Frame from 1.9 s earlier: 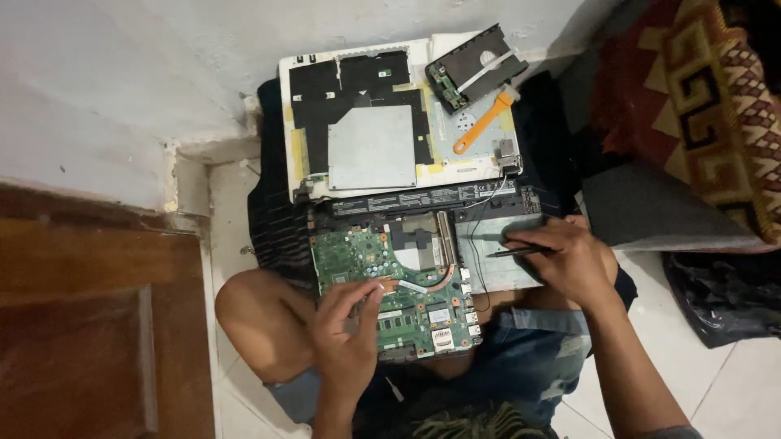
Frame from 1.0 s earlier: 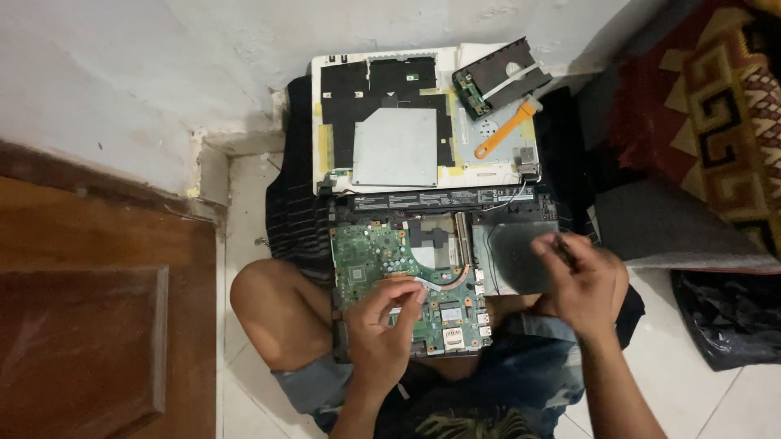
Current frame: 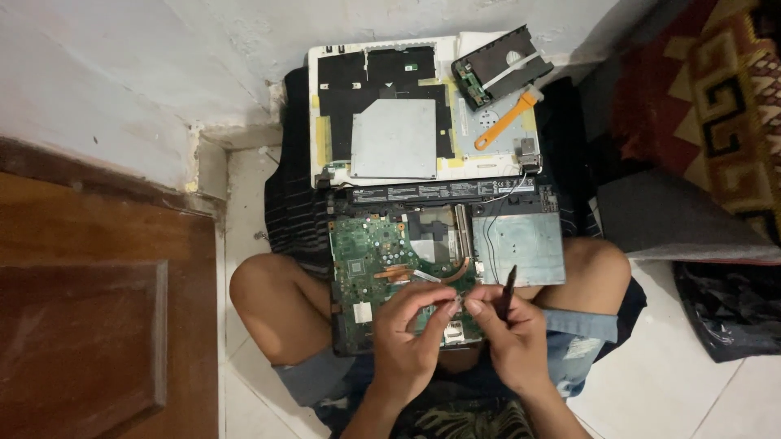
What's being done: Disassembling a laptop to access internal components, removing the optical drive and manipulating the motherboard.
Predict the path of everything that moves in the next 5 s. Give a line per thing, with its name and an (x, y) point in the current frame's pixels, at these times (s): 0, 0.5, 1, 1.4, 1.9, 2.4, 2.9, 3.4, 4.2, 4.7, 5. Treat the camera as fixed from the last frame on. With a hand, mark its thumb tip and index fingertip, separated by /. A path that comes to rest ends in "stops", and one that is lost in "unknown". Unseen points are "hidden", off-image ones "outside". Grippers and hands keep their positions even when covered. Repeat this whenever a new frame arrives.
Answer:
black precision screwdriver: (506, 296) (506, 294) (503, 297) (498, 302) (491, 298) (476, 300) (490, 299) (494, 290) (488, 280) (482, 292) (482, 301)
small metal bracket: (459, 301) (458, 291) (457, 290) (454, 292) (453, 292) (447, 288) (452, 290) (450, 298) (422, 300) (432, 295) (435, 301)
left hand: (453, 303)/(458, 293) (454, 305)/(453, 299) (452, 305)/(450, 296) (451, 302)/(445, 285) (447, 301)/(441, 274) (444, 299)/(435, 269) (449, 300)/(442, 277) (440, 304)/(436, 276) (417, 302)/(425, 293) (422, 303)/(429, 288) (423, 307)/(432, 294)
right hand: (471, 301)/(466, 307) (469, 302)/(465, 304) (467, 298)/(465, 299) (464, 301)/(464, 299) (460, 299)/(462, 308) (455, 295)/(457, 287) (458, 294)/(458, 290) (456, 303)/(454, 294) (454, 292)/(451, 292) (446, 300)/(445, 292) (446, 307)/(442, 299)

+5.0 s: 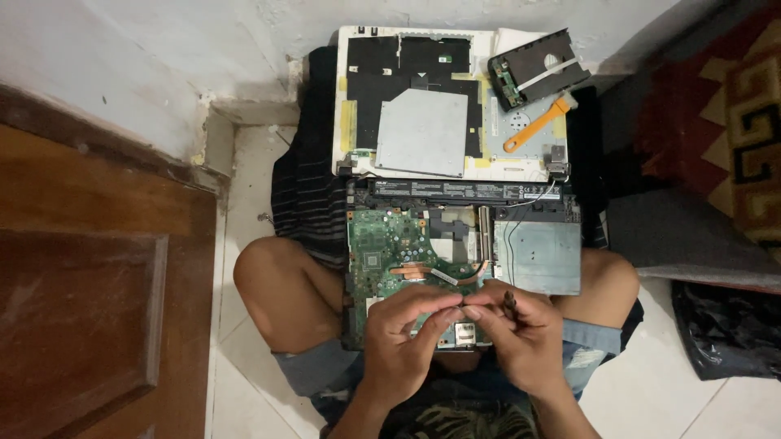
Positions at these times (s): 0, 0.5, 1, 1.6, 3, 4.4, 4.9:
black precision screwdriver: (510, 307) (489, 284) (498, 234) (459, 106) (589, 256) (638, 285) (644, 289)
silver optical drive: (422, 133) (422, 133) (422, 133) (418, 132) (479, 267) (506, 295) (507, 303)
small metal bracket: (463, 304) (458, 310) (407, 303) (356, 282) (413, 282) (427, 288) (429, 288)
left hand: (454, 310)/(462, 296) (451, 324)/(456, 318) (403, 308)/(409, 300) (357, 292)/(357, 280) (411, 289)/(414, 268) (427, 302)/(423, 272) (430, 300)/(426, 288)
right hand: (471, 310)/(468, 301) (457, 316)/(460, 303) (453, 251)/(486, 264) (403, 155)/(472, 130) (513, 281)/(566, 288) (544, 311)/(604, 325) (545, 312)/(607, 331)

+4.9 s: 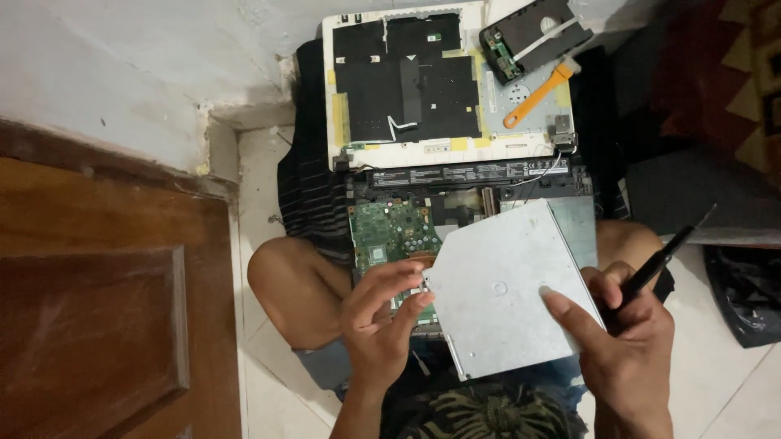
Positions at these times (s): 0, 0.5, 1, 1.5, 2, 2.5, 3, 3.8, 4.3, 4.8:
black precision screwdriver: (653, 265) (655, 261) (656, 259) (656, 262) (654, 261) (641, 257) (645, 258) (645, 260) (647, 261) (608, 281)
silver optical drive: (509, 289) (512, 290) (512, 291) (508, 294) (508, 297) (505, 299) (503, 302) (505, 304) (507, 302) (480, 295)
small metal bracket: (426, 280) (430, 288) (430, 289) (425, 287) (426, 290) (423, 292) (421, 294) (422, 297) (423, 297) (412, 278)
left hand: (428, 293)/(423, 280) (432, 299)/(428, 282) (429, 299)/(429, 281) (424, 291)/(426, 283) (422, 293)/(428, 288) (417, 296)/(426, 292) (415, 299)/(423, 297) (419, 304)/(428, 291) (380, 294)/(384, 256) (436, 311)/(388, 253)
right hand: (550, 295)/(615, 312) (553, 299)/(619, 309) (556, 299)/(618, 307) (553, 299)/(619, 309) (552, 303)/(617, 311) (549, 299)/(609, 307) (553, 302)/(612, 310) (553, 304)/(611, 312) (558, 303)/(612, 310) (529, 303)/(574, 321)

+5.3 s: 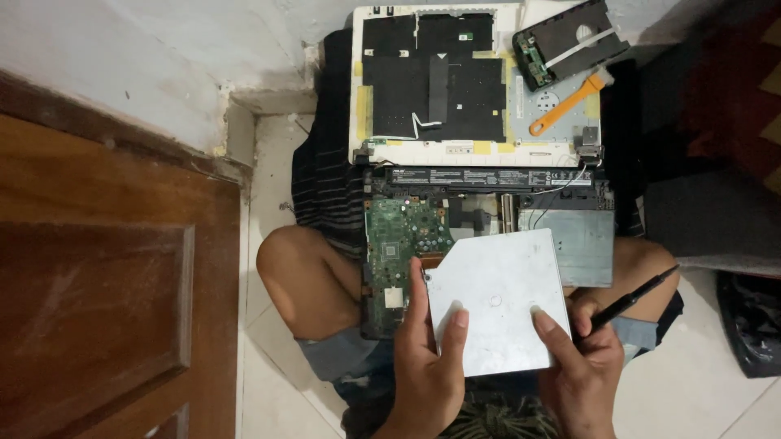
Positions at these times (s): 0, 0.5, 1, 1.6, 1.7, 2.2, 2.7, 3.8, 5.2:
black precision screwdriver: (624, 302) (636, 274) (511, 295) (486, 285) (487, 286) (482, 286) (480, 285) (465, 288) (453, 298)
silver optical drive: (497, 302) (492, 298) (488, 306) (478, 312) stops
left hand: (460, 311)/(410, 259) (451, 310)/(406, 261) (448, 316)/(406, 263) (442, 321)/(402, 263) (443, 320)/(402, 263) stops
right hand: (541, 314)/(582, 337) (613, 296)/(599, 338) (557, 293)/(518, 280) (537, 305)/(482, 271) (542, 316)/(484, 274) (527, 302)/(478, 271) (520, 306)/(472, 270) (466, 324)/(476, 283) (461, 317)/(450, 287)

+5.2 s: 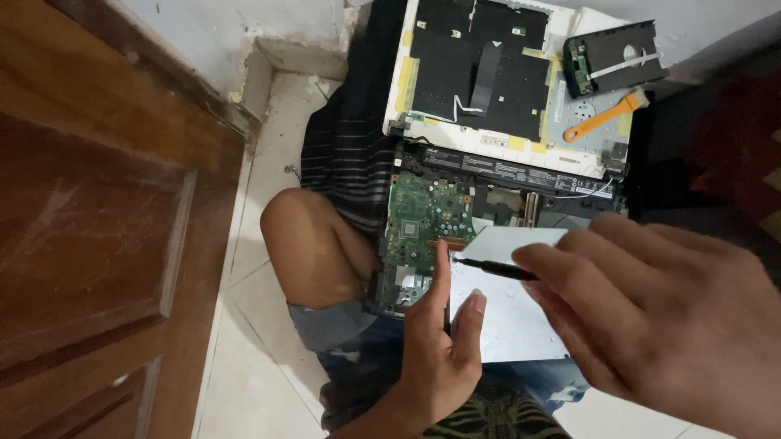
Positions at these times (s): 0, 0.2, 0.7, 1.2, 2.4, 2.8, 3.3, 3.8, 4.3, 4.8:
black precision screwdriver: (525, 274) (526, 272) (531, 272) (530, 276) (524, 281) (507, 280) stops
right hand: (530, 294)/(523, 263) (523, 294)/(528, 256) (532, 289)/(523, 257) (530, 298)/(517, 260) (546, 305)/(523, 272) (523, 306)/(508, 268) (517, 323)/(505, 277) (532, 310)/(513, 275) (540, 317)/(520, 273) (528, 318)/(510, 279)

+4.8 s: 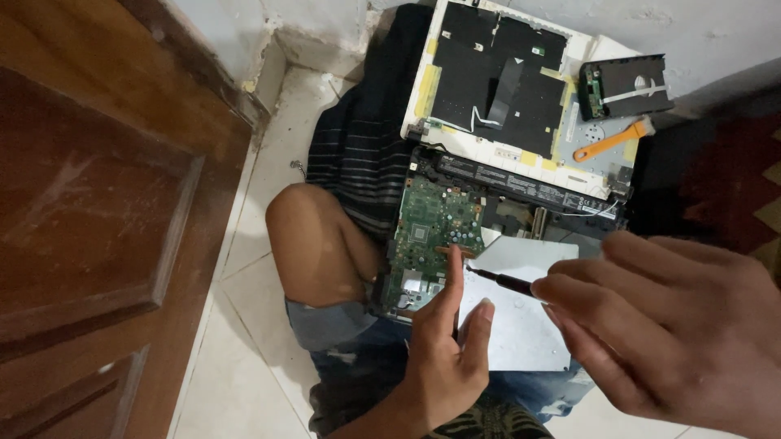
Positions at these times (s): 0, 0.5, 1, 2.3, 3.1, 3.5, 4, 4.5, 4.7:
black precision screwdriver: (535, 290) (534, 287) (532, 293) (534, 336) (530, 341) (540, 347) (534, 349) (561, 357) (560, 352)
silver optical drive: (517, 305) (518, 306) (515, 303) (517, 300) (508, 294) (498, 280) (500, 267) (512, 274) (511, 277)
left hand: (486, 309)/(452, 248) (482, 306)/(454, 248) (481, 300)/(462, 244) (478, 304)/(457, 250) (473, 306)/(439, 251) (473, 308)/(452, 261) (475, 307)/(460, 265) (485, 314)/(444, 260) (485, 312)/(449, 259)
right hand: (556, 325)/(539, 286) (553, 327)/(548, 292) (545, 338)/(544, 292) (540, 389)/(561, 350) (553, 420)/(563, 363) (547, 394)/(591, 369) (559, 391)/(568, 368) (577, 391)/(598, 382) (567, 392)/(601, 388)

